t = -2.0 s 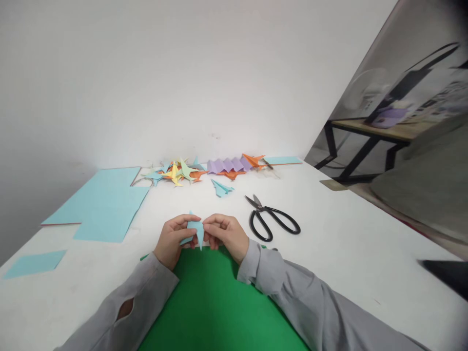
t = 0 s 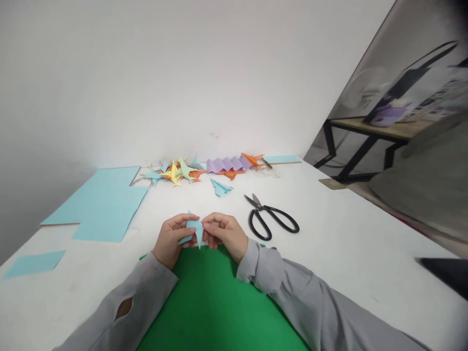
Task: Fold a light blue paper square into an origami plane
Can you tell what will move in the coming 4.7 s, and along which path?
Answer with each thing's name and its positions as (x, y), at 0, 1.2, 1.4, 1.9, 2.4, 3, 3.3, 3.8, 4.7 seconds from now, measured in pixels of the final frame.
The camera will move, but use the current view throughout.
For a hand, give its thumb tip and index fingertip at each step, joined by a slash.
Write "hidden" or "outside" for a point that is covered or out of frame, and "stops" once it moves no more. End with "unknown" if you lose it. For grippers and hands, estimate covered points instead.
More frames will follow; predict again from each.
light blue folded origami paper: (196, 231) (197, 234) (197, 231) (197, 223) (200, 217) stops
right hand: (201, 223)/(202, 227) (201, 234)/(199, 230) (201, 230)/(202, 228) (204, 223)/(206, 223) (202, 223)/(206, 226) (200, 228)/(208, 214) (200, 227)/(206, 223) stops

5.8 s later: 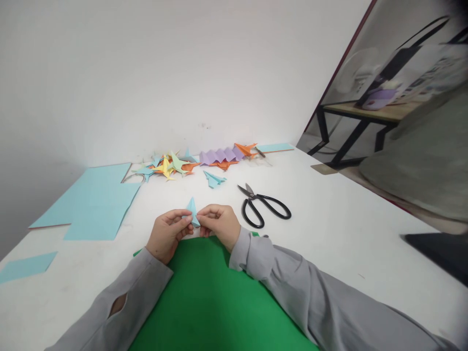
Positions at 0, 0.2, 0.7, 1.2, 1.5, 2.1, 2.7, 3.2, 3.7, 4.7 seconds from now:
right hand: (193, 217)/(196, 219) (196, 211)/(199, 221) (194, 217)/(197, 222) (192, 218)/(196, 223) (192, 219)/(197, 223) (191, 219)/(197, 222) (194, 213)/(194, 227) (193, 214)/(194, 227) (194, 217)/(200, 225) (194, 216)/(201, 228)

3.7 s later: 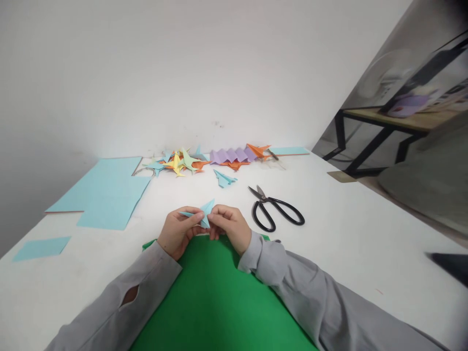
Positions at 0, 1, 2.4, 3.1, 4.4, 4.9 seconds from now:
left hand: (205, 214)/(202, 215) (207, 219)/(204, 219) (205, 217)/(196, 210) (206, 217)/(197, 210) (202, 213)/(200, 211) (202, 213)/(195, 206)
right hand: (206, 214)/(212, 223) (206, 213)/(212, 225) (203, 217)/(205, 221) (208, 210)/(212, 224) (202, 219)/(207, 220) (203, 218)/(206, 208)

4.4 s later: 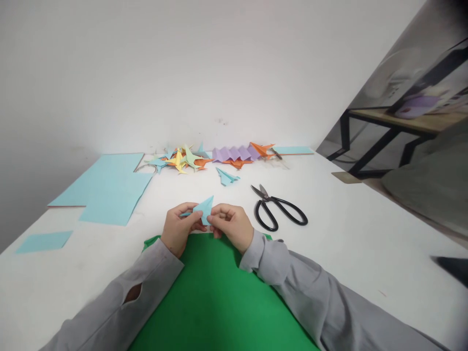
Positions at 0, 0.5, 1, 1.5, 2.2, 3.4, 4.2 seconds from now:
left hand: (205, 211)/(202, 208) (205, 210)/(198, 203) (209, 217)/(200, 205) (214, 223)/(203, 206) (214, 226)/(205, 210) (205, 211)/(201, 211) (204, 210)/(201, 211)
right hand: (204, 217)/(209, 217) (205, 216)/(208, 205) (205, 212)/(213, 217) (203, 214)/(211, 218) (204, 213)/(214, 222) (209, 208)/(210, 205) (205, 217)/(207, 207)

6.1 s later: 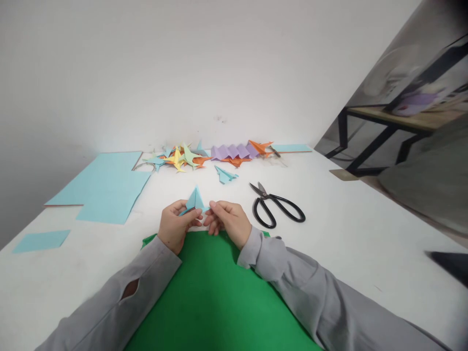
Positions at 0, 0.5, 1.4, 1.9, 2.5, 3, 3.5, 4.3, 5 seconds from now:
light blue folded origami paper: (195, 203) (196, 203) (195, 203) (196, 203) (199, 204) (204, 205) stops
right hand: (209, 201)/(208, 214) (207, 204)/(208, 214) (208, 203)/(210, 212) (207, 203)/(210, 213) (204, 208)/(209, 216) (205, 206)/(211, 214) (203, 208)/(208, 214) (207, 204)/(211, 215) (203, 210)/(209, 220)

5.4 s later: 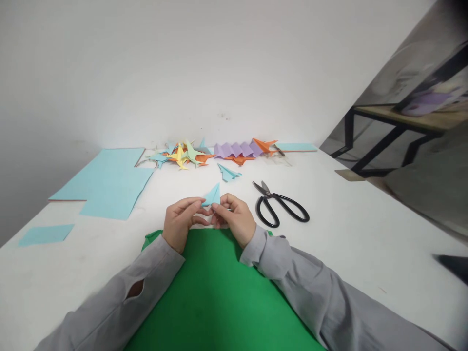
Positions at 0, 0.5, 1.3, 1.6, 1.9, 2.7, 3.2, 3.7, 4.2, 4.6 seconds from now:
light blue folded origami paper: (213, 198) (214, 199) (213, 206) (213, 209) (213, 213) (212, 214) (214, 214) (213, 215) (210, 218) (211, 212)
left hand: (204, 204)/(205, 201) (210, 210)/(205, 203) (207, 205)/(207, 201) (208, 207)/(208, 204) (209, 207)/(209, 205) (211, 212)/(208, 209) (207, 207)/(210, 211) (212, 217)/(210, 209) (208, 220)/(212, 216) (209, 215)/(207, 212)
right hand: (210, 203)/(219, 208) (212, 202)/(220, 191) (212, 204)/(210, 200) (210, 210)/(209, 201) (212, 211)/(208, 203) (209, 224)/(204, 207) (211, 218)/(205, 208) (212, 216)/(205, 206) (210, 217)/(204, 210) (210, 220)/(206, 208)

